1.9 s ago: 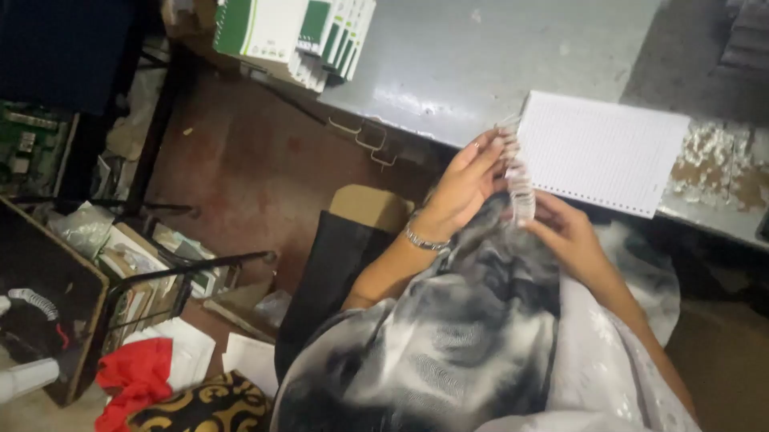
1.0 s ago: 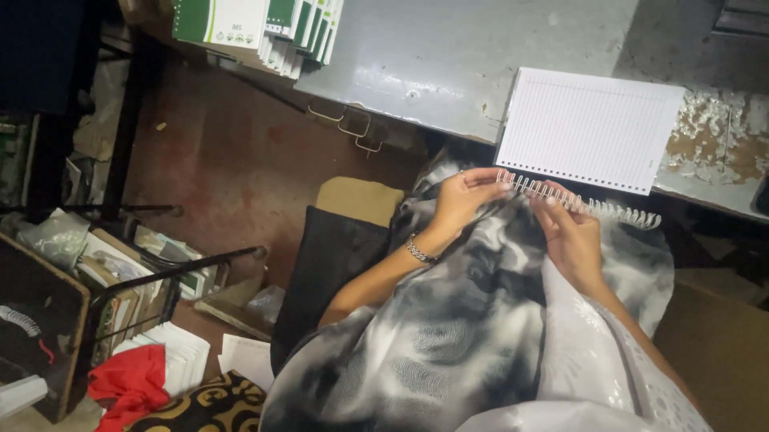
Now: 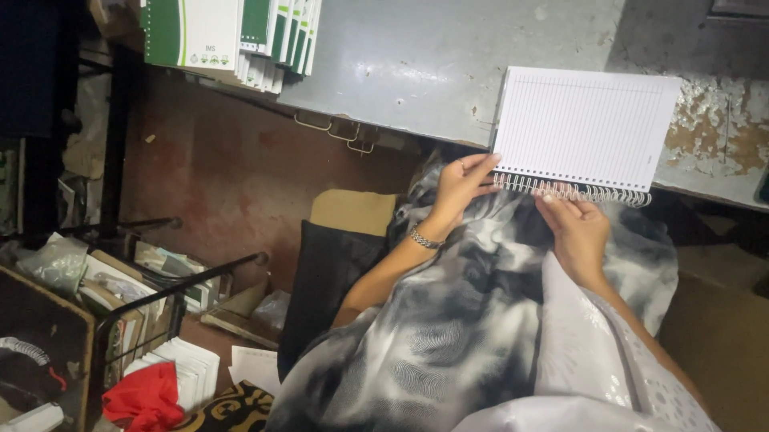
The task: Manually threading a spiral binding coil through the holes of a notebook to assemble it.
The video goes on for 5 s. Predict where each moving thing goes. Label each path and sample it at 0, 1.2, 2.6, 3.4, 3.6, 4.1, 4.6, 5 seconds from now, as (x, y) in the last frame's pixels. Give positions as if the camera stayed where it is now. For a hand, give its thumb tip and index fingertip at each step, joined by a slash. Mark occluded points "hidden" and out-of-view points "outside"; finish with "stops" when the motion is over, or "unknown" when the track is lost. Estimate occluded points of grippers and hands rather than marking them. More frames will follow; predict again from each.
left hand: (498, 155)/(493, 156) (499, 154)/(496, 156) (502, 153)/(499, 155) (504, 183)/(490, 166) (505, 176)/(496, 170) (500, 173)/(494, 171) (503, 171)/(495, 166) (490, 161)/(495, 167)
right hand: (543, 198)/(558, 194) (544, 188)/(571, 183) (544, 188)/(571, 185) (537, 187)/(558, 187) stops

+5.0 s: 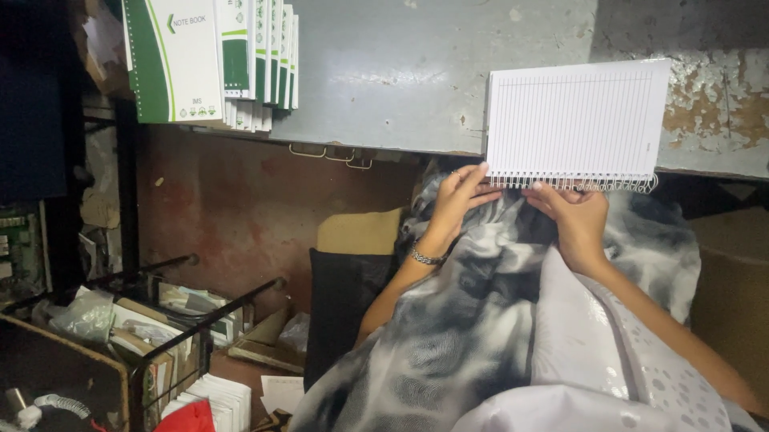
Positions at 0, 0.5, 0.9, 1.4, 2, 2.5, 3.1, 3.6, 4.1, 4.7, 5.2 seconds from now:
white hole-punched lined notebook: (577, 120) (576, 120) (576, 120) (572, 121) (569, 121) (569, 119) (566, 122) stops
left hand: (484, 165)/(491, 169) (493, 165)/(489, 163) (492, 163)/(490, 165) (502, 169)/(491, 165) (499, 169)/(487, 166) (490, 168)/(474, 170) (556, 190)/(566, 179) (558, 187)/(567, 178) (560, 188)/(569, 178) (557, 190)/(568, 176) (569, 187)/(579, 180)
right hand: (532, 186)/(553, 181) (532, 185)/(553, 181) (532, 179)/(541, 182) (533, 178)/(540, 184) (557, 173)/(550, 185) (556, 170)/(546, 185) (558, 172)/(546, 181) (576, 186)/(570, 187) (566, 186)/(565, 185) stops

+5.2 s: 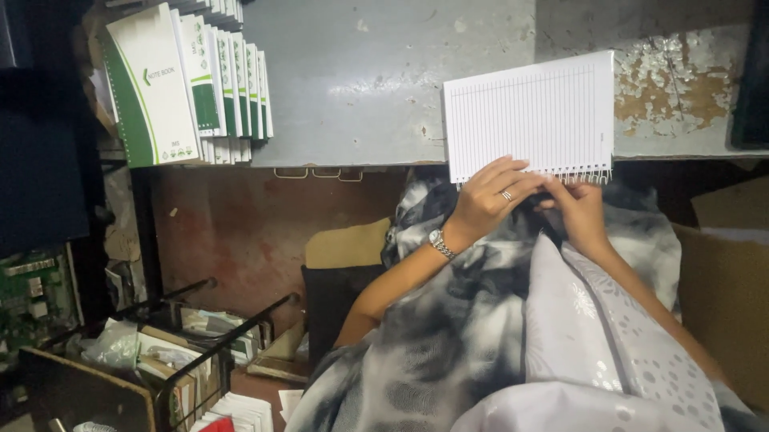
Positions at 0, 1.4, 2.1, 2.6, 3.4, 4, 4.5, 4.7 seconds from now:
left hand: (535, 184)/(542, 177) (545, 185)/(561, 177) (549, 186)/(565, 180) (547, 187)/(564, 178) (442, 283)/(460, 268) (411, 186)/(421, 185) (460, 170)/(464, 173) (459, 174)/(464, 174)
right hand: (542, 175)/(542, 184) (594, 170)/(587, 180) (594, 169)/(584, 183) (575, 170)/(573, 180) (548, 182)/(552, 188) (486, 213)/(483, 187) (475, 183)/(476, 193) (472, 180)/(470, 192)

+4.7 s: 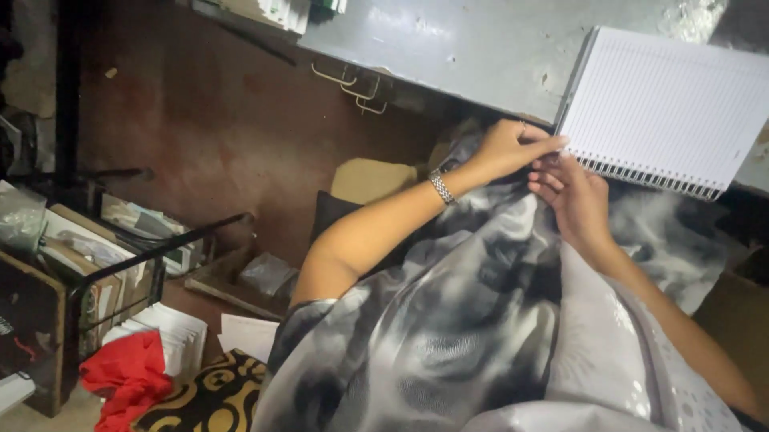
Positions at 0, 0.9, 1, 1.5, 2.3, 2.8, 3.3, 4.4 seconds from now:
left hand: (567, 140)/(558, 142) (573, 143)/(558, 146) (574, 145)/(558, 146) (564, 146)/(555, 152) (573, 158)/(564, 155) (567, 147)/(544, 168) (589, 163)/(572, 163) (579, 157)/(577, 148)
right hand: (563, 151)/(550, 165) (577, 160)/(571, 174) (575, 159)/(564, 171) (579, 156)/(562, 170) (594, 160)/(585, 183) (598, 158)/(571, 175) (621, 169)/(618, 185) (694, 187)/(683, 203)

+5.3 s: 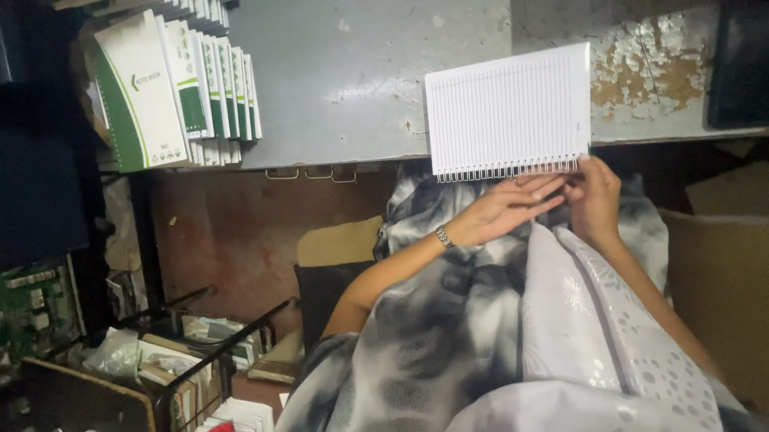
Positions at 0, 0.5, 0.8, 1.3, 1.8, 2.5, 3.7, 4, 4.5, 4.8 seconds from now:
white wire spiral binding coil: (507, 170) (508, 171) (513, 171) (514, 177) (411, 79) (458, 179) (475, 165) (474, 163) (477, 159) (478, 158)
white hole-punched lined notebook: (508, 112) (509, 111) (511, 110) (509, 120) (499, 93) (518, 168) (536, 159) (535, 158) (540, 154) (541, 152)
left hand: (539, 200)/(545, 179) (542, 192)/(539, 180) (545, 202)/(544, 180) (505, 159)/(523, 148) (436, 121)/(428, 103) (451, 146)/(448, 131) (473, 115)/(467, 98) (469, 110)/(465, 100) (475, 204)/(474, 193) (475, 201)/(475, 191)
right hand: (583, 157)/(574, 166) (579, 155)/(568, 168) (611, 151)/(584, 165) (622, 154)/(575, 166) (538, 178)/(575, 107) (552, 183)/(552, 159) (566, 174)/(570, 153) stops

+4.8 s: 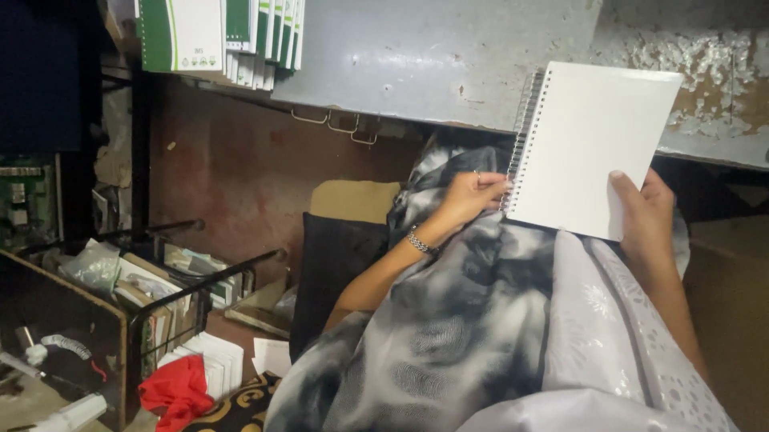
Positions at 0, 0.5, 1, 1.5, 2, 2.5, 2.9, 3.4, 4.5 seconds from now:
white wire spiral binding coil: (523, 143) (520, 149) (519, 157) (518, 159) (520, 160) (520, 161) (520, 163) (522, 157) (527, 160)
white hole-punched lined notebook: (591, 150) (587, 156) (587, 161) (585, 164) (588, 164) (588, 165) (586, 167) (589, 164) (595, 166)
left hand: (509, 186)/(508, 177) (512, 164)/(513, 155) (513, 166)/(523, 161) (516, 152)/(519, 146) (513, 140)/(520, 140) (521, 145)/(524, 139) (518, 144)/(526, 142) (520, 151)/(520, 141) (519, 147)/(530, 141)
right hand: (615, 174)/(615, 163) (613, 181)/(613, 167) (612, 185)/(616, 170) (611, 187)/(615, 175) (612, 187)/(614, 174) (611, 187)/(616, 174) (613, 188)/(617, 177) (615, 186)/(617, 176) (623, 189)/(622, 179)

